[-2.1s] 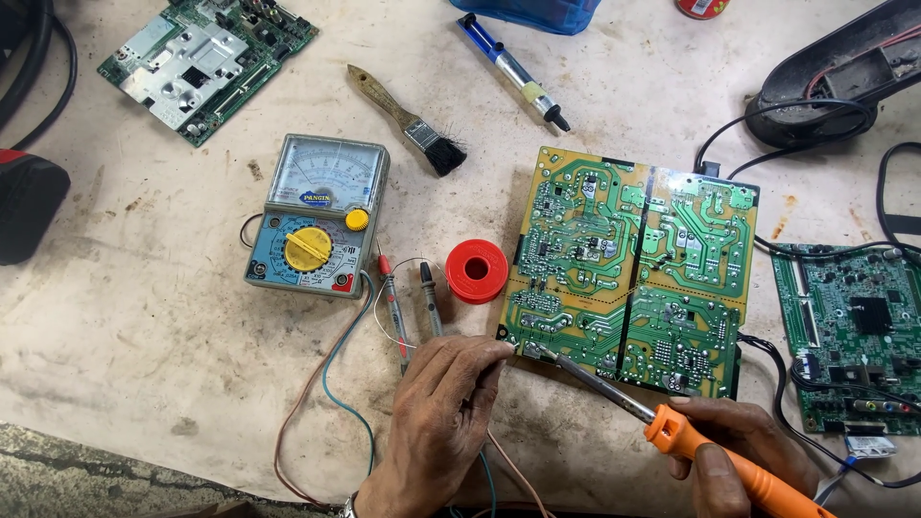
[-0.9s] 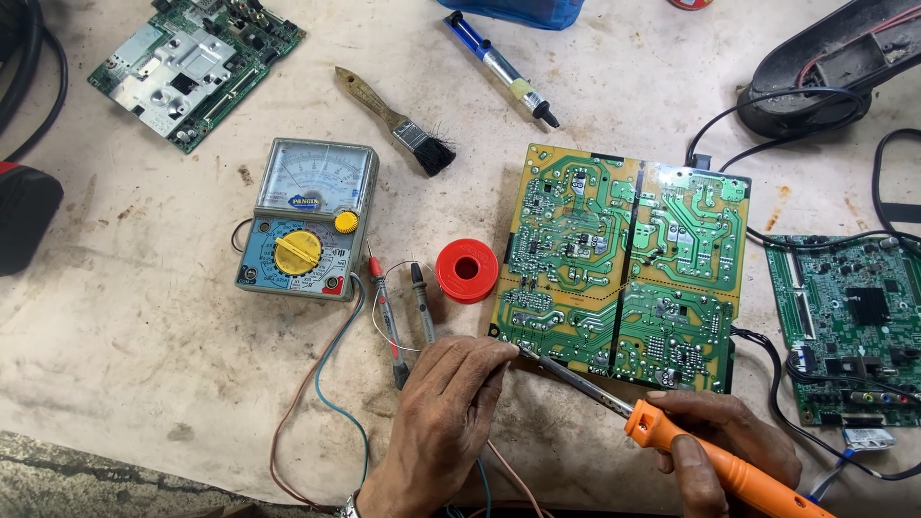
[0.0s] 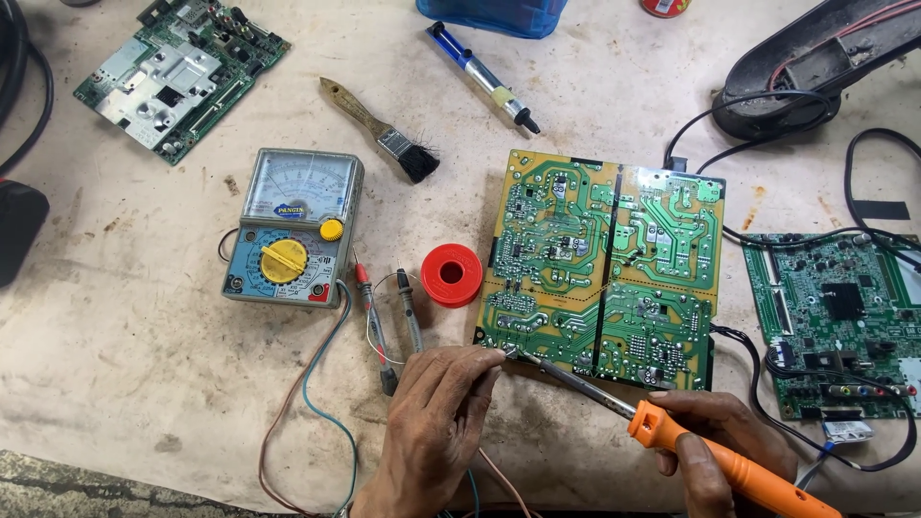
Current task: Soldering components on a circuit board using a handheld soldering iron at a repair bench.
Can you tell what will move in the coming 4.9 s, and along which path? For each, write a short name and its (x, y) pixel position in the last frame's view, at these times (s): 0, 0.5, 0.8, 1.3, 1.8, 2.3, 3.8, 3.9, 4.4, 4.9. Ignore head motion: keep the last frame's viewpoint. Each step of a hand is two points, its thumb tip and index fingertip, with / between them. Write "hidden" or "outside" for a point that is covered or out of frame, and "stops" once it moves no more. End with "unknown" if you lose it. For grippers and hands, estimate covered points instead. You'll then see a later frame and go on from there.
orange soldering iron: (658, 427) (651, 425) (651, 425) (679, 428) (661, 428) (662, 426) (808, 390) (808, 390) (811, 386) (792, 392)
solder wire from red spool: (378, 354) (382, 350) (384, 349) (388, 344) (395, 350) stops
left hand: (493, 370)/(500, 353) (497, 367)/(505, 350) (500, 365)/(507, 351) (503, 363)/(511, 350) (510, 371)/(518, 355) (513, 365)/(521, 351) (521, 371)/(536, 354) (527, 370)/(539, 352) (531, 355)/(547, 338) (516, 360)/(539, 338)
right hand: (683, 443)/(651, 393) (673, 449)/(655, 391) (673, 429)/(657, 388) (698, 448)/(673, 395) (681, 443)/(643, 407) (691, 432)/(665, 395) (839, 422)/(819, 370) (837, 420)/(818, 369) (834, 416)/(817, 364) (830, 421)/(795, 372)

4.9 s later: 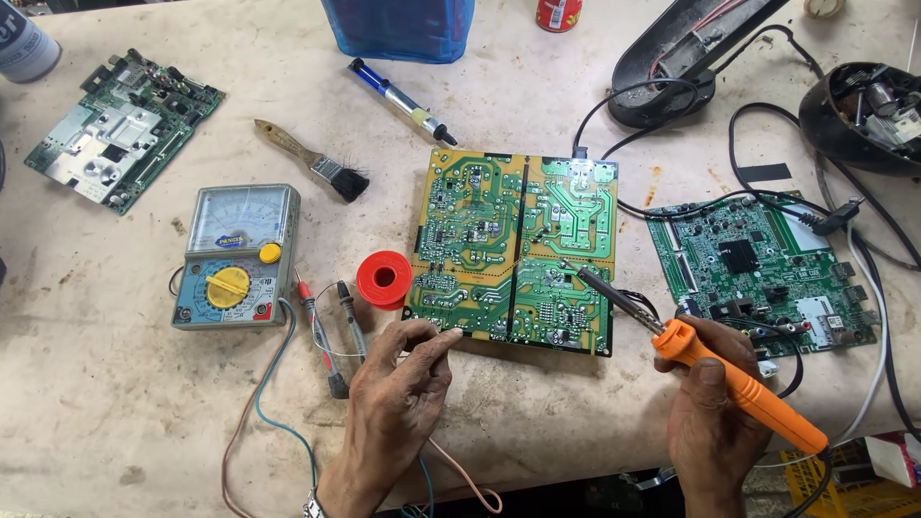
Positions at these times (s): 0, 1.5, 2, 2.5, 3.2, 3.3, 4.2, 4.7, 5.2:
orange soldering iron: (684, 345) (664, 371) (659, 372) (658, 373) (658, 374) (658, 375) (673, 380) stops
solder wire from red spool: (328, 351) (360, 340) (359, 340) (360, 340) (359, 341) (359, 341) (368, 339) stops
left hand: (443, 353)/(457, 328) (494, 346)/(497, 334) (494, 348)/(500, 332) (496, 348)/(501, 335) (497, 346)/(499, 332) (494, 346)/(498, 330) (509, 346)/(517, 332) stops
right hand: (711, 364)/(688, 328) (691, 366)/(660, 351) (687, 364)/(658, 351) (685, 363)/(656, 351) (684, 367)/(657, 353) (687, 369)/(660, 354) (699, 371)/(670, 358) stops

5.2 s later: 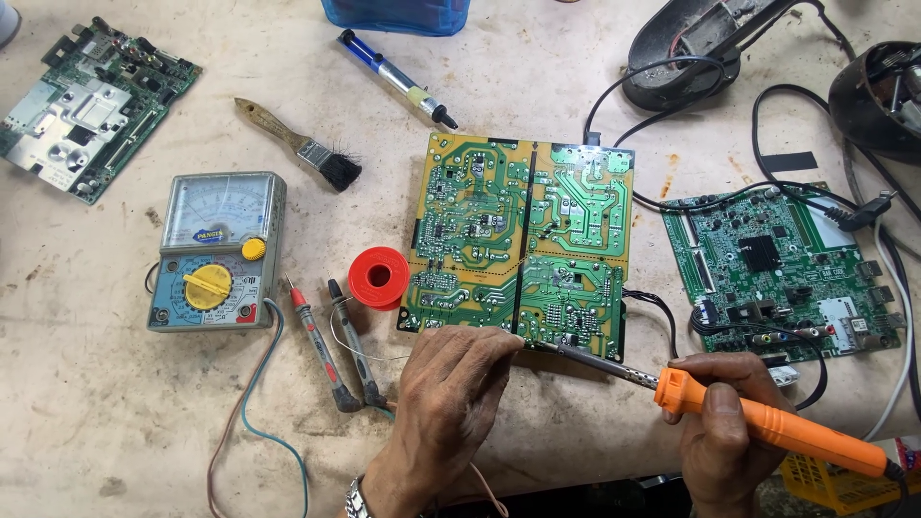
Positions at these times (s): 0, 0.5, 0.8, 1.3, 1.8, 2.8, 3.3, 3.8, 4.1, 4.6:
orange soldering iron: (686, 394) (679, 397) (676, 398) (675, 396) (685, 397) (722, 405) (833, 509) outside outside (757, 374)
solder wire from red spool: (357, 353) (354, 353) (354, 354) (355, 354) (357, 352) (361, 350) (356, 359) (354, 377) (344, 374) (342, 341)
left hand: (511, 354)/(517, 345) (501, 358)/(512, 347) (504, 358)/(515, 349) (506, 360)/(516, 350) (511, 355)/(517, 341) (517, 347)/(518, 335) (496, 359)/(510, 340) (510, 361)/(514, 350) (499, 356)/(498, 350) (490, 340)/(497, 315)
right hand: (715, 389)/(684, 369) (711, 393)/(676, 373) (708, 391)/(675, 372) (705, 392)/(673, 371) (716, 395)/(681, 372) (763, 408)/(717, 379) unknown

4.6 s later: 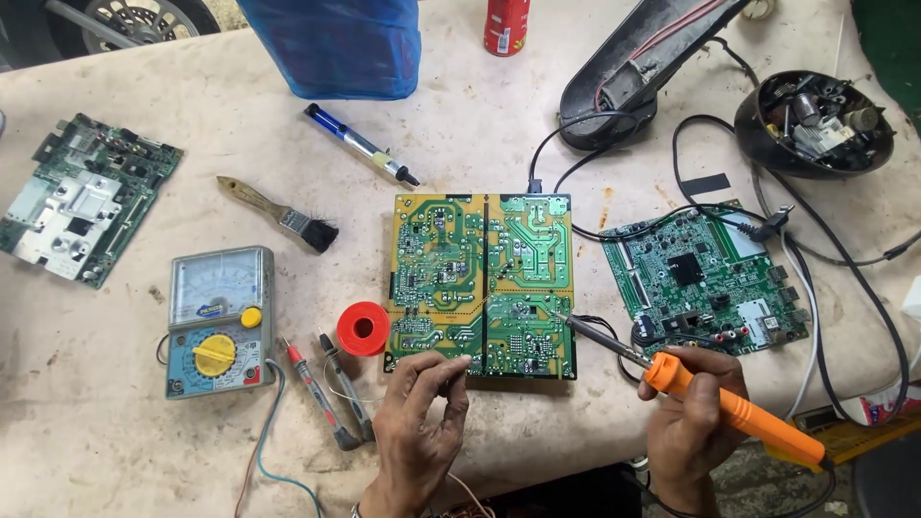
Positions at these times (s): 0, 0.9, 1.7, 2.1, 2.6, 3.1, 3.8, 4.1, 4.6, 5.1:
orange soldering iron: (675, 378) (691, 388) (688, 391) (685, 390) (702, 397) (672, 393) (662, 389) (661, 390) (672, 395) (665, 393)
solder wire from red spool: (341, 394) (389, 376) (406, 367) (406, 367) (396, 370) (387, 376) stops
left hand: (462, 376)/(464, 357) (520, 367)/(524, 352) (534, 360)/(542, 346) (535, 359)/(541, 346) (526, 352)/(526, 341) (517, 357)/(517, 343) (516, 360)/(517, 347) (513, 356)/(513, 345) (522, 363)/(523, 351) (520, 364)/(523, 349)
right hand: (701, 378)/(673, 357) (717, 385)/(691, 366) (715, 386)/(688, 370) (710, 387)/(684, 371) (738, 393)/(701, 373) (700, 388)/(674, 371) (682, 385)/(661, 367) (681, 386)/(662, 368) (695, 388)/(672, 371) (683, 388)/(664, 371)

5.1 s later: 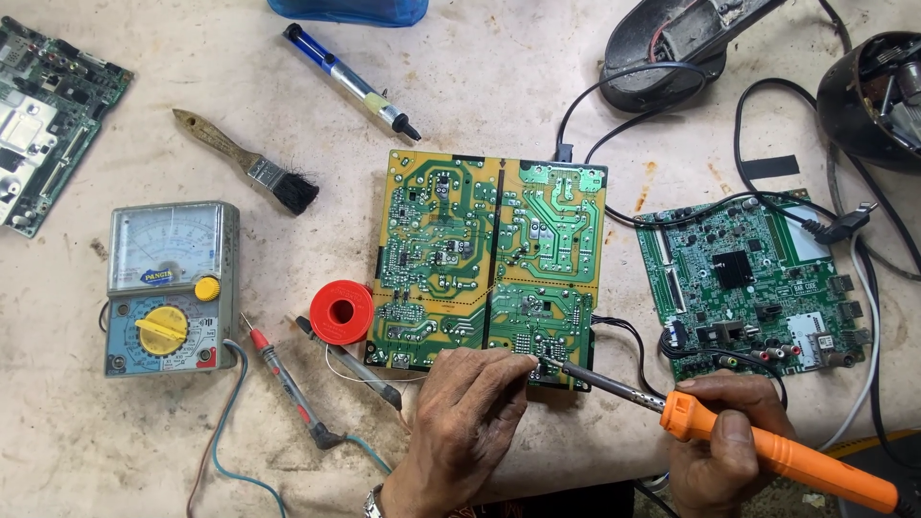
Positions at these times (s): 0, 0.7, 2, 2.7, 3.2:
orange soldering iron: (694, 419) (728, 424) (694, 374) (678, 368) (677, 370)
solder wire from red spool: (367, 380) (335, 381) (350, 378) (349, 370) (349, 371)
left hand: (526, 375)/(532, 360) (501, 363)/(501, 347) (509, 339)/(509, 312) (509, 338)/(518, 310) (511, 335)/(521, 310)
right hand: (719, 418)/(695, 391) (788, 430)/(733, 392) (723, 369)/(685, 350) (705, 357)/(670, 344) (704, 364)/(673, 343)

